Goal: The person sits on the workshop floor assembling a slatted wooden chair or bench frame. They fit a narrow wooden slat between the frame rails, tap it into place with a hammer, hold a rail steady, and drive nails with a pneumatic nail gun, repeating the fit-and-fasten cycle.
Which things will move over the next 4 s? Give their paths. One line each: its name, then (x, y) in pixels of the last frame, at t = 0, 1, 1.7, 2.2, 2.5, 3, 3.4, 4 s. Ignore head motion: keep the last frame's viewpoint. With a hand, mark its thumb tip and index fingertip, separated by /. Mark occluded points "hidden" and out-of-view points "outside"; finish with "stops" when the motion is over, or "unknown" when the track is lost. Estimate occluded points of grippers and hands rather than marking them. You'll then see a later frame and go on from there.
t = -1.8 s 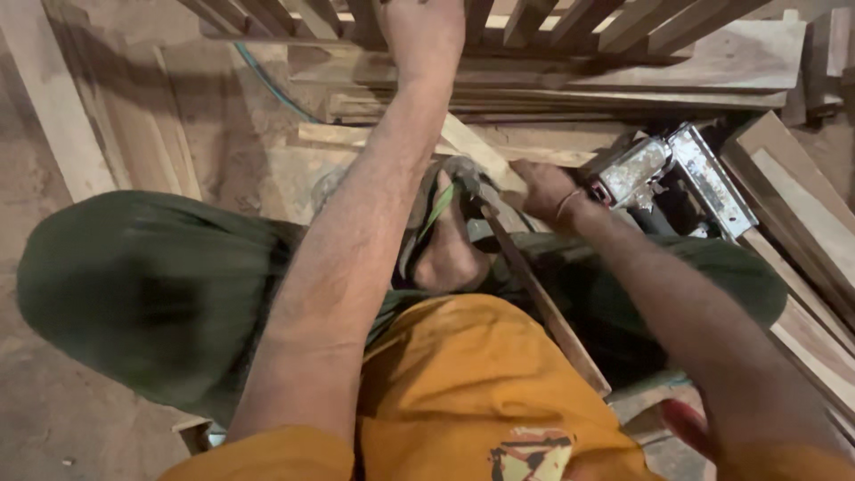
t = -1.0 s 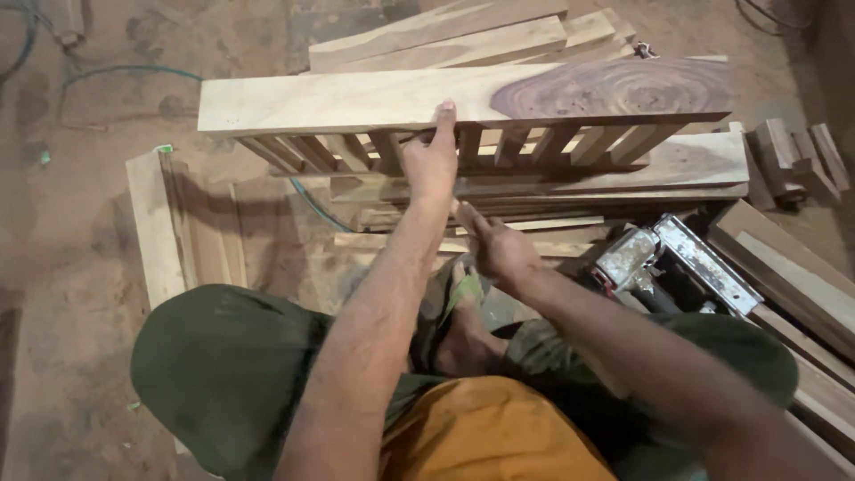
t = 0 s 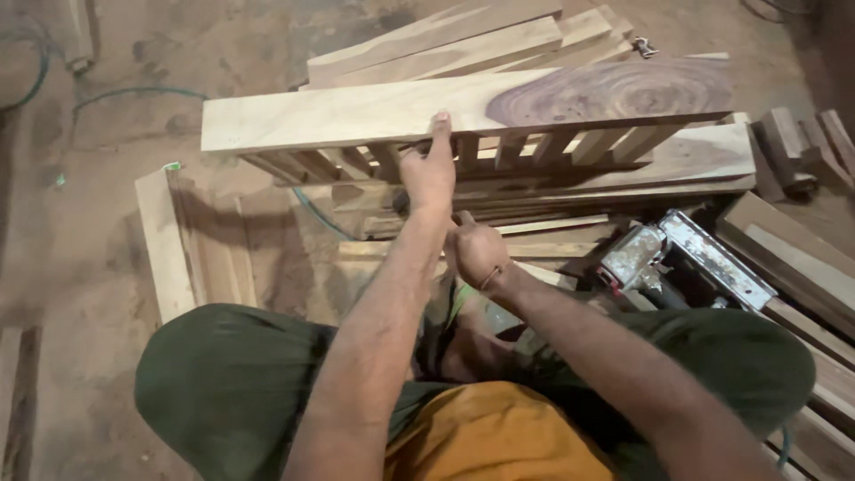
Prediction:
slatted wooden frame: (468, 118) (454, 122) (439, 116) (432, 112) (424, 112) (426, 114) (427, 114) (446, 115)
pneumatic nail gun: (677, 265) (671, 262) (741, 211) (624, 14) (612, 12) (612, 14) (611, 14) (697, 120)
wooden-handled hammer: (484, 267) (514, 339) stops
left hand: (444, 115)/(451, 142) (448, 112)/(457, 149) (450, 107)/(457, 144) (455, 105)/(460, 131) (456, 105)/(463, 132) (457, 105)/(460, 137) (458, 105)/(462, 137) (452, 110)/(454, 130)
right hand: (452, 231)/(447, 211) (635, 313)/(636, 288) (713, 228)/(745, 198) (626, 44)/(650, 21) (601, 41)/(619, 24) (605, 48)/(607, 31) (605, 51)/(655, 28) (680, 180)/(685, 145)

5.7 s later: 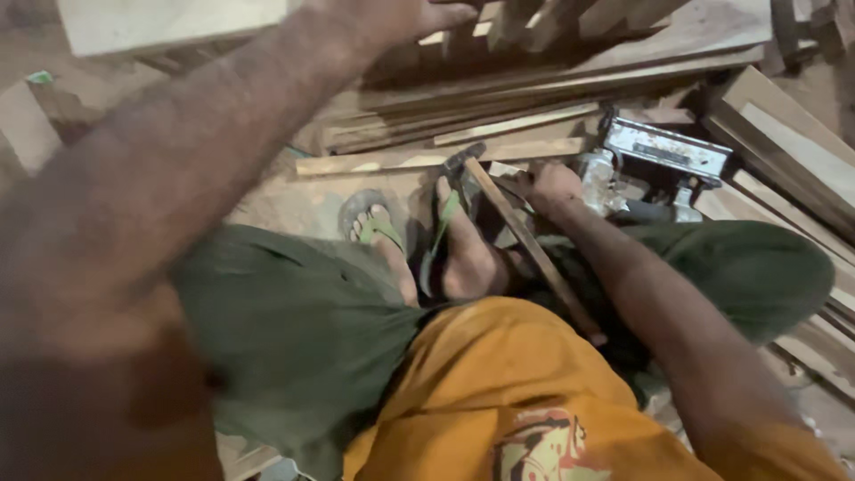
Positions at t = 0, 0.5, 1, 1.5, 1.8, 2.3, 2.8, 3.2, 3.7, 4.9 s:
slatted wooden frame: hidden hidden (444, 1) outside outside outside outside outside outside outside
narrow pale wooden slat: (516, 124) (516, 124) (508, 121) (536, 114) (581, 143) (565, 157) (556, 154) (516, 152) (505, 150) (540, 149)
short pale wooden strip: (513, 176) (511, 173) (526, 191) stops
right hand: (518, 176)/(531, 179) (530, 191)/(529, 185) (524, 131)/(524, 111) (555, 146)/(566, 134) (554, 157)/(552, 151) (529, 154)/(523, 157) (528, 155)/(524, 159) (495, 158)/(497, 163) (495, 167)/(496, 175) (523, 150)/(520, 148)

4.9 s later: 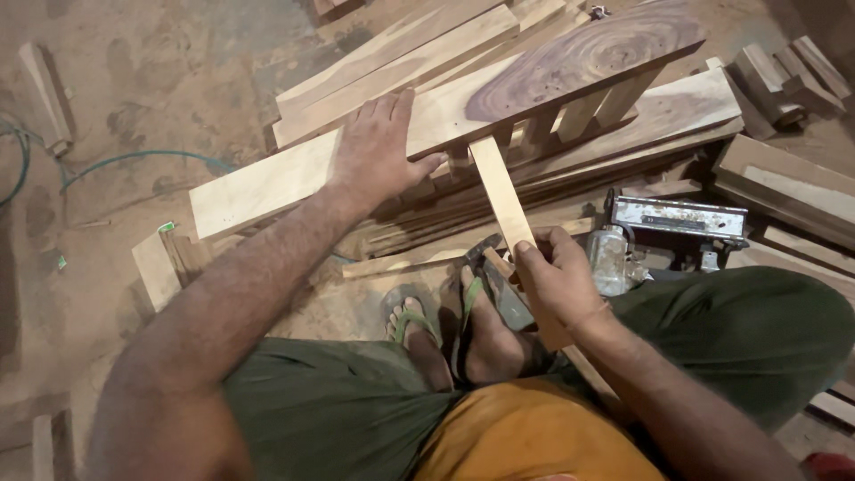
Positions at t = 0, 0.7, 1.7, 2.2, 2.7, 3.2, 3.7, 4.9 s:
narrow pale wooden slat: (517, 243) (517, 257) (486, 257) stops
left hand: (439, 162)/(404, 86) (423, 171)/(402, 89) (413, 173)/(401, 91) (404, 176)/(401, 92) (395, 164)/(399, 92) (400, 169)/(395, 97) (406, 176)/(396, 98) (407, 164)/(422, 175)
right hand: (521, 241)/(521, 240) (519, 269)/(521, 266) (488, 266)/(489, 266) (484, 268)/(484, 270) (487, 259)/(487, 259) (488, 257)/(491, 258) (533, 152)/(552, 120) (499, 122)/(515, 45)

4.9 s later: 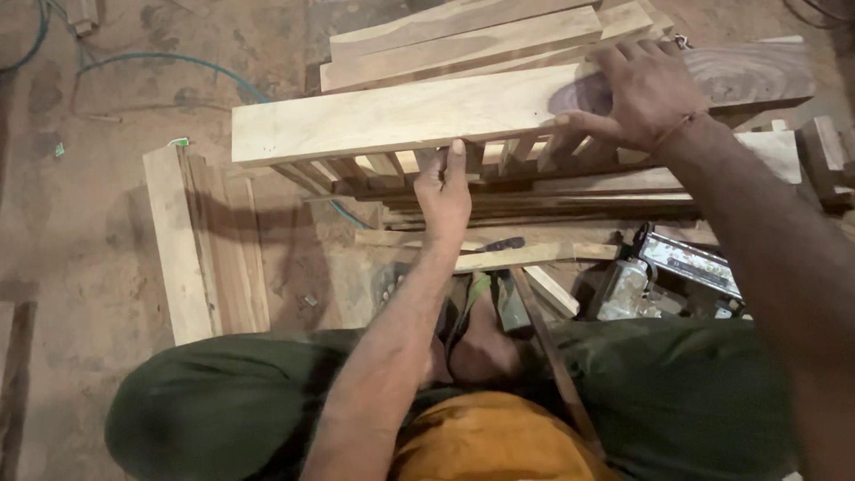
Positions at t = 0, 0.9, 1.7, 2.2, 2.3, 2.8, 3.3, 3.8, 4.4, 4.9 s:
slatted wooden frame: (518, 120) (521, 121) (519, 125) (515, 123) (515, 123) (506, 123) (500, 123) (486, 126) stops
pneumatic nail gun: (665, 278) (665, 278) (665, 278) (665, 278) (665, 278) (670, 280) (664, 273) (728, 56) (625, 45) (627, 45)
left hand: (457, 146)/(465, 161) (447, 130)/(454, 157) (446, 131)/(455, 156) (447, 125)/(459, 162) (447, 126)/(458, 164) (448, 129)/(459, 160) (455, 126)/(467, 160) (460, 120)/(473, 155) stops
right hand: (562, 127)/(600, 52) (563, 130)/(602, 55) (564, 132)/(600, 60) (571, 183)/(587, 162) (591, 249)/(606, 239) (641, 313)/(646, 300) (659, 290)/(656, 271) (734, 103)/(741, 92) (649, 76)/(672, 56) (647, 68)/(683, 50)

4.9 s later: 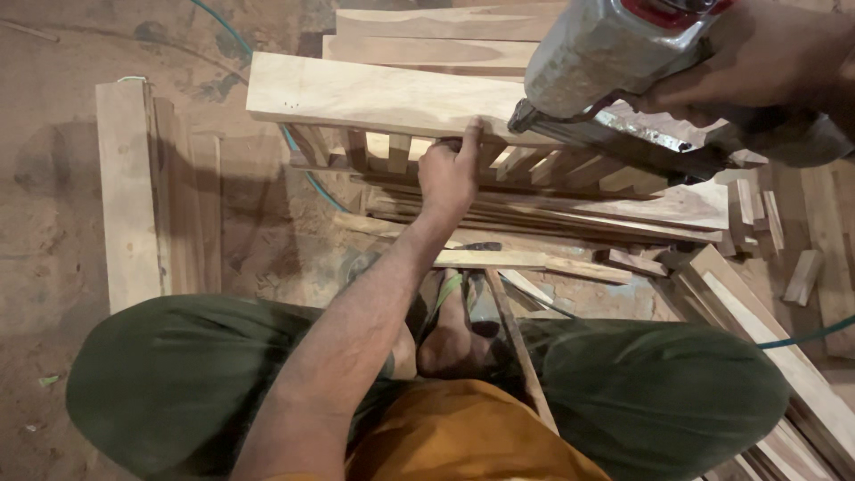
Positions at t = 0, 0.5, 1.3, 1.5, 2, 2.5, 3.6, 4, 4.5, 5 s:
slatted wooden frame: (494, 126) (490, 127) (505, 127) (505, 126) (497, 114) hidden (513, 133) stops
pneumatic nail gun: (648, 80) (643, 78) (685, 195) (641, 276) (599, 291) (597, 293) (591, 299) stops
narrow pale wooden slat: (485, 259) (485, 259) (485, 259) (485, 259) (485, 259) (485, 259) (520, 266) (493, 263) (477, 265) (470, 263)
left hand: (478, 121)/(476, 152) (476, 122)/(472, 152) (474, 118)/(468, 154) (507, 133)/(467, 119) (486, 124)/(466, 50) unknown
right hand: (650, 105)/(677, 97) (645, 106)/(683, 104) (678, 234)/(687, 227) (626, 291)/(639, 281) (570, 300)/(597, 287) (551, 311)/(557, 295) (519, 271)/(502, 276) (495, 259)/(475, 272) (474, 262)/(461, 277) (471, 265)/(461, 276)

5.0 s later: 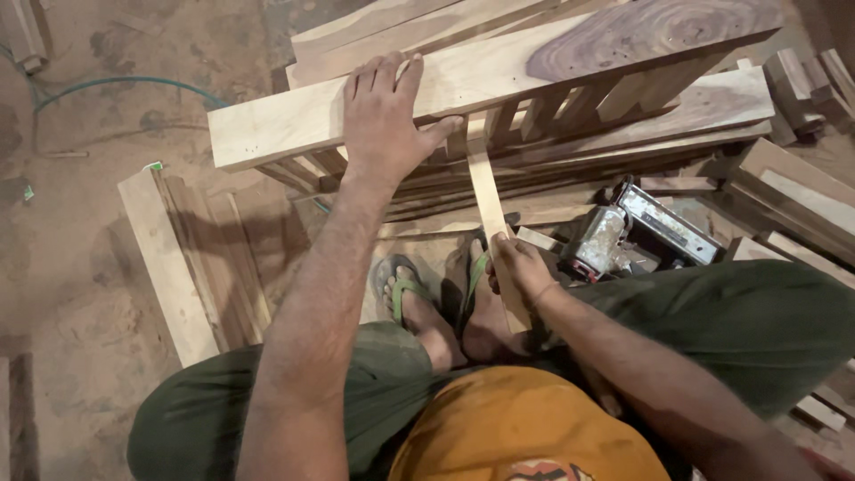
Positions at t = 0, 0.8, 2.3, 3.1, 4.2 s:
slatted wooden frame: (492, 96) (492, 89) hidden (473, 123) (475, 121)
wooden-handled hammer: (558, 325) (558, 325) (563, 309) (552, 18) outside
narrow pale wooden slat: (498, 234) (511, 228) (472, 302) stops
right hand: (500, 235)/(494, 249) (509, 221)/(496, 245) (529, 290)/(542, 283) outside outside

